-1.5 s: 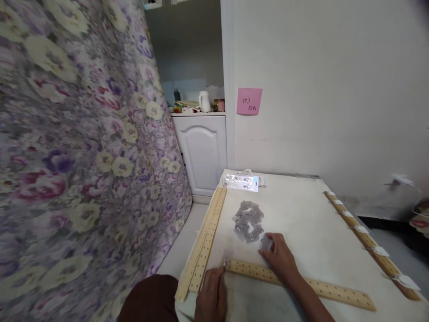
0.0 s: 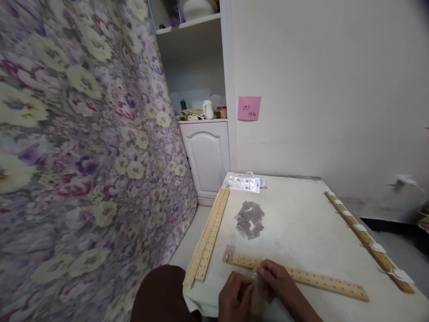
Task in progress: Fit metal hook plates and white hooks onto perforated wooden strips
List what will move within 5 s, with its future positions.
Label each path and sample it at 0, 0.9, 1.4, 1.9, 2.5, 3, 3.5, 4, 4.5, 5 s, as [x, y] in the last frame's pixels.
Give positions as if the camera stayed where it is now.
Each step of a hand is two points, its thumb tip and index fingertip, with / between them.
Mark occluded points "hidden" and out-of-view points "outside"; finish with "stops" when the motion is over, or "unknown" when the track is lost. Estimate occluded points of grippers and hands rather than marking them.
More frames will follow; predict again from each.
metal hook plate: [256, 277] [250, 259] stops
left hand: [251, 285]/[252, 293] [248, 270]/[250, 272] [247, 267]/[248, 272] [246, 267]/[248, 270] [246, 267]/[249, 270] [247, 267]/[249, 270] [241, 269]/[244, 267] [244, 264]/[247, 264] stops
right hand: [256, 267]/[261, 279] [251, 250]/[247, 252] [249, 249]/[245, 251] [250, 250]/[246, 251] [250, 252]/[246, 248] [251, 255]/[247, 249] stops

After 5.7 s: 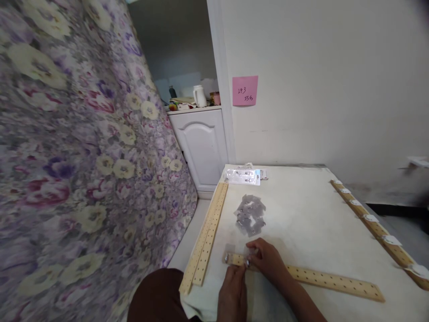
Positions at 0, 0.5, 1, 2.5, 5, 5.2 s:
perforated wooden strip: [302, 275] [302, 275] [302, 275] [294, 275] [284, 271] [284, 271]
metal hook plate: [247, 259] [247, 259] [248, 263] [237, 256] stops
left hand: [245, 280]/[250, 266] [243, 280]/[250, 267] [241, 283]/[248, 267] [242, 285]/[249, 279] [246, 283]/[251, 279] [251, 282]/[255, 282]
right hand: [252, 258]/[248, 248] [252, 259]/[248, 249] [256, 252]/[252, 244] [276, 277]/[273, 269] [279, 236]/[279, 242] [282, 239]/[279, 245]

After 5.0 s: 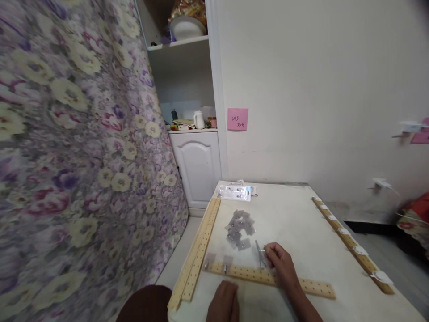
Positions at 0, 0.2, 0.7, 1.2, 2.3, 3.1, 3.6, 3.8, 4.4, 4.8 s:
metal hook plate: [259, 257] [261, 260] [251, 265] [248, 273] stops
left hand: [236, 295]/[240, 292] [240, 293]/[244, 294] [252, 279]/[253, 280] [244, 280]/[245, 291] [244, 279]/[245, 287] [244, 282]/[244, 286] [244, 284]/[244, 285] [244, 283]/[244, 285] [243, 284]/[246, 284] [244, 276]/[247, 278]
right hand: [266, 247]/[267, 254] [269, 250]/[267, 257] [258, 264]/[258, 272] [257, 266]/[258, 275] [253, 263]/[250, 265] stops

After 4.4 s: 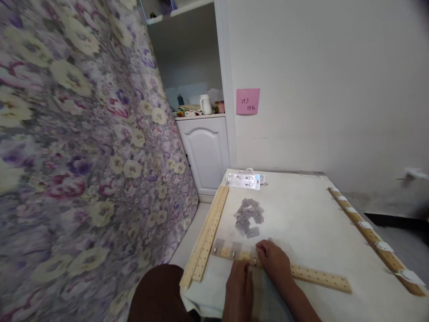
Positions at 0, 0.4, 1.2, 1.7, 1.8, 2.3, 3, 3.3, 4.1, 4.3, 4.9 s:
left hand: [250, 270]/[253, 270] [251, 262]/[255, 264] [253, 281]/[255, 264] [253, 281]/[255, 265] [254, 282]/[256, 265] [253, 283]/[255, 265] [247, 284]/[253, 264] stops
right hand: [261, 249]/[258, 251] [261, 249]/[258, 251] [261, 248]/[258, 251] [261, 248]/[258, 250] [261, 248]/[258, 250] [262, 248]/[258, 250] [262, 249]/[258, 248] [262, 250]/[257, 250] [263, 265]/[252, 260] stops

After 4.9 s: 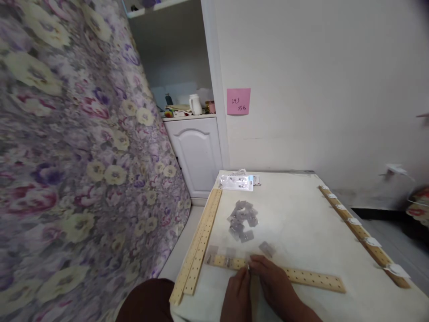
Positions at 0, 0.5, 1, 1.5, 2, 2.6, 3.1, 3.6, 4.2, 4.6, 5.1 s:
metal hook plate: [266, 249] [266, 249] [266, 249] [266, 249] [269, 247] [275, 253] [278, 259] [281, 267] [277, 272] [274, 269] [274, 267]
right hand: [261, 273]/[249, 265] [264, 277]/[252, 266] [263, 278]/[249, 269] [278, 258]/[276, 247] [277, 252]/[274, 247] [284, 246]/[283, 259] [280, 249]/[284, 261] [280, 255]/[283, 262] [278, 261]/[270, 257] [275, 255]/[268, 253] [275, 257]/[268, 255]

